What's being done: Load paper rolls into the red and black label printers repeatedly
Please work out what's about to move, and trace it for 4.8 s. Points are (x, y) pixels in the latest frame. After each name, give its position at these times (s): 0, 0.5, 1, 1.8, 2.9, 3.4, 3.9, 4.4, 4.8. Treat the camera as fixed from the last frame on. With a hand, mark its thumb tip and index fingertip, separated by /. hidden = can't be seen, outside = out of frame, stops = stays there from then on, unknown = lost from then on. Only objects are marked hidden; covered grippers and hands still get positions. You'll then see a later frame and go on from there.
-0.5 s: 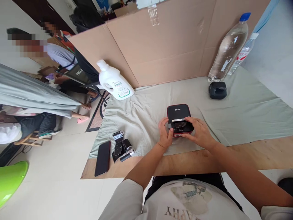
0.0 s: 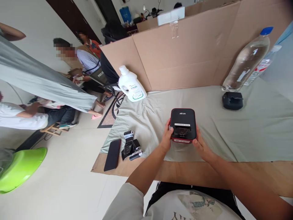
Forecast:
red and black label printer: (183, 125) (143, 103) (141, 103) stops
small black label printer: (233, 101) (233, 101) (233, 101) (230, 98) (190, 129) (193, 131) (192, 135) stops
right hand: (191, 139)/(195, 122) (183, 151)/(180, 139) (183, 153)/(180, 141) (221, 103)/(236, 93) (188, 134)/(193, 123) (196, 128)/(197, 122) (193, 139)/(197, 124) stops

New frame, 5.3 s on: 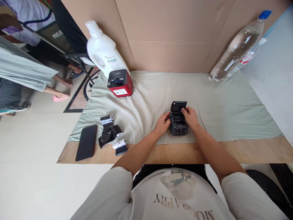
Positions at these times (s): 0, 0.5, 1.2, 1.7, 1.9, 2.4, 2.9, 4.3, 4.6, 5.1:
small black label printer: (178, 122) (178, 121) (177, 122) (178, 121) (178, 121) (177, 122) (180, 122) (180, 123) (178, 123) (186, 106)
dark printed paper roll: (178, 119) (179, 117) (179, 116) (128, 126) (128, 126) (126, 126) stops
white paper roll with short dark tail: (119, 145) (119, 145) (119, 145) (119, 145) (119, 145) (148, 151) (180, 117) hidden hidden hidden
left hand: (169, 120)/(171, 112) (174, 116)/(177, 115) (178, 119)/(179, 114) (125, 128)/(131, 124) (123, 131)/(126, 128) (145, 153)/(145, 150) (177, 118)/(178, 114) (174, 125)/(177, 118) (171, 126)/(174, 118) (173, 127)/(174, 122)
right hand: (182, 107)/(182, 111) (184, 112)/(182, 112) (185, 113)/(182, 113) (185, 113)/(182, 114) (185, 113)/(182, 114) (184, 113)/(182, 113) (180, 121)/(182, 111) (182, 119)/(180, 121) (177, 124)/(177, 119) (182, 113)/(188, 99)

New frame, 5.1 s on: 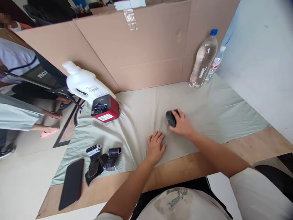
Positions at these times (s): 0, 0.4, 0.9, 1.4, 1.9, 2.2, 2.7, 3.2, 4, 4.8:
red and black label printer: (105, 109) (105, 109) (105, 109) (108, 108) (134, 112) (160, 123) (161, 127) (161, 130) (161, 130) (160, 128)
small black label printer: (172, 118) (197, 92) (200, 95) stops
left hand: (164, 142)/(164, 136) (163, 143)/(165, 137) (162, 142)/(161, 133) (113, 107)/(86, 106) (135, 116)/(115, 106) (162, 130)/(144, 116) (161, 137)/(143, 124) unknown
right hand: (170, 126)/(172, 111) (192, 97)/(199, 87) (189, 122)/(194, 115) (188, 130)/(191, 122) (188, 130)/(191, 121) (188, 130)/(191, 122) (177, 132)/(178, 121) (163, 147)/(170, 123) (165, 147)/(163, 141) (165, 149)/(167, 138)

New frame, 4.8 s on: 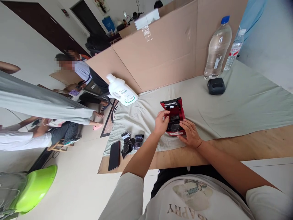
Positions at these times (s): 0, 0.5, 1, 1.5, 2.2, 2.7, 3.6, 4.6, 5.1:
paper roll with wide black printed tail: (174, 122) (174, 122) (144, 122) (134, 131) stops
white paper roll with long black tail: (125, 135) (125, 135) (125, 135) (122, 136) (163, 126) (176, 118) (174, 119) hidden hidden
left hand: (168, 117)/(170, 112) (178, 119)/(176, 117) (147, 119)/(146, 116) (130, 132)/(128, 130) (161, 131)/(166, 126) (175, 121)/(175, 121) (176, 118)/(176, 116) (167, 126)/(169, 121) (162, 124)/(162, 119)
right hand: (178, 135)/(179, 124) (179, 134)/(179, 124) (179, 134)/(179, 124) (179, 133)/(178, 124) (179, 133)/(179, 124) (180, 133)/(178, 126) (174, 131)/(176, 119) (174, 132)/(177, 117) (184, 122)/(184, 113)

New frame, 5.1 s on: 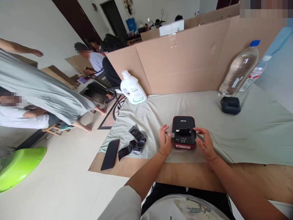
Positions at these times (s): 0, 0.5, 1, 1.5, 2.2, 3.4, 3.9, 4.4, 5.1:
red and black label printer: (184, 132) (171, 124) (144, 102) (142, 104) stops
small black label printer: (231, 105) (231, 105) (231, 105) (231, 105) (231, 105) (184, 132) (187, 135) (187, 135) (185, 142)
left hand: (171, 133)/(171, 127) (158, 126)/(162, 121) (136, 99)/(140, 100) unknown

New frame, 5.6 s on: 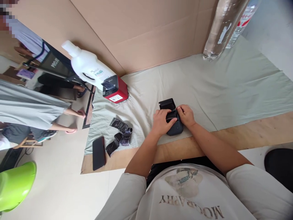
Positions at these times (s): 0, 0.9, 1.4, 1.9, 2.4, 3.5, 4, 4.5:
small black label printer: (173, 120) (173, 119) (173, 119) (172, 120) (171, 120) (171, 120) (176, 116) (176, 116)
dark printed paper roll: (126, 137) (126, 137) (128, 133) (131, 125) (172, 116) (170, 117) hidden hidden
white paper roll with short dark tail: (172, 116) (144, 132) (135, 137) stops
left hand: (174, 118)/(172, 113) (143, 131)/(148, 128) (126, 135)/(132, 129) (134, 130)/(137, 121) (174, 119)/(174, 115) (162, 113)/(158, 108) (165, 108)/(170, 103) (170, 110)/(170, 104)
right hand: (177, 107)/(176, 111) (177, 109)/(177, 111) (177, 109)/(177, 111) (177, 110)/(176, 111) (177, 109)/(176, 111) (178, 110)/(175, 110) (184, 104)/(181, 103) (176, 111)/(177, 102)

